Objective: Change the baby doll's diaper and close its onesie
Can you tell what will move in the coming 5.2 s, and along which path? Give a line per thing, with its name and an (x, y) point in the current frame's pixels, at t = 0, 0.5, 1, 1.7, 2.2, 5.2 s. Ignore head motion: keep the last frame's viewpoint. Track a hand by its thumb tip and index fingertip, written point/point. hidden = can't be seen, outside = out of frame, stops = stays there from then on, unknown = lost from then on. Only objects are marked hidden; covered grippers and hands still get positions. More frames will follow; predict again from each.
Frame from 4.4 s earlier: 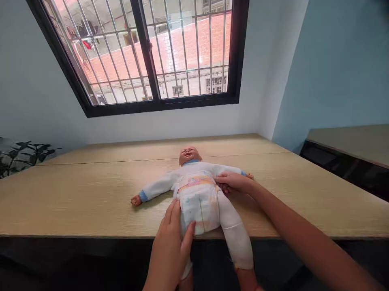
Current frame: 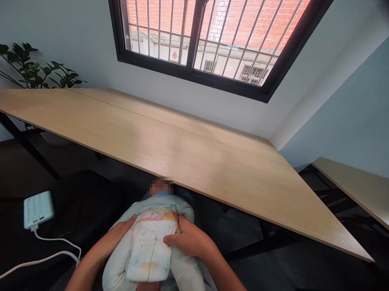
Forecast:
baby doll in white onesie: (157, 212) (161, 208) (162, 208) (164, 206) (160, 206) (142, 233)
white diaper with orange print: (152, 245) (158, 238) (157, 240) (159, 241) (154, 245) hidden

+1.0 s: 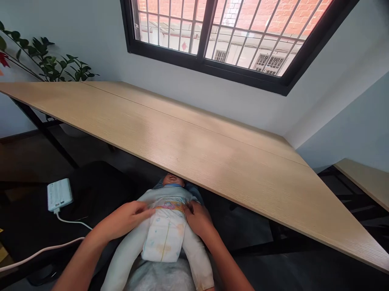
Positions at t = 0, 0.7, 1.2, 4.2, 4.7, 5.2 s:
baby doll in white onesie: (170, 202) (172, 200) (168, 200) (153, 225) (212, 155) (219, 130)
left hand: (156, 211)/(151, 217) (163, 206)/(162, 213) (155, 204)/(154, 213) unknown
right hand: (185, 205)/(186, 212) (202, 211)/(199, 214) (165, 215)/(169, 202) (174, 240)/(175, 237) (241, 145)/(254, 148) (232, 121)/(236, 120)

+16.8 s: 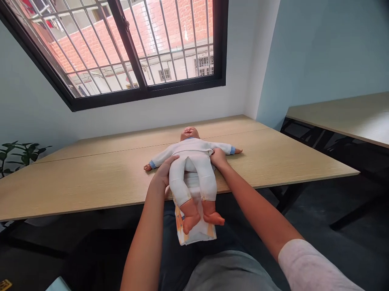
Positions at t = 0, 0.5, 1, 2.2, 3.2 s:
left hand: (180, 156)/(184, 161) (182, 164)/(182, 170) unknown
right hand: (207, 154)/(208, 157) (208, 155)/(209, 158) (209, 155)/(210, 158) (211, 181)/(215, 171) (218, 196)/(208, 193)

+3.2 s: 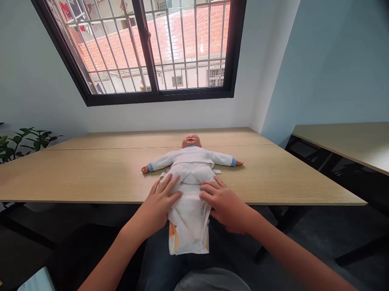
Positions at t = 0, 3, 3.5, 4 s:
white diaper with orange print: (190, 212) hidden (193, 205) (195, 185)
right hand: (214, 206)/(204, 203) (208, 169)/(201, 168) (212, 190)/(193, 180) (210, 182)/(208, 188)

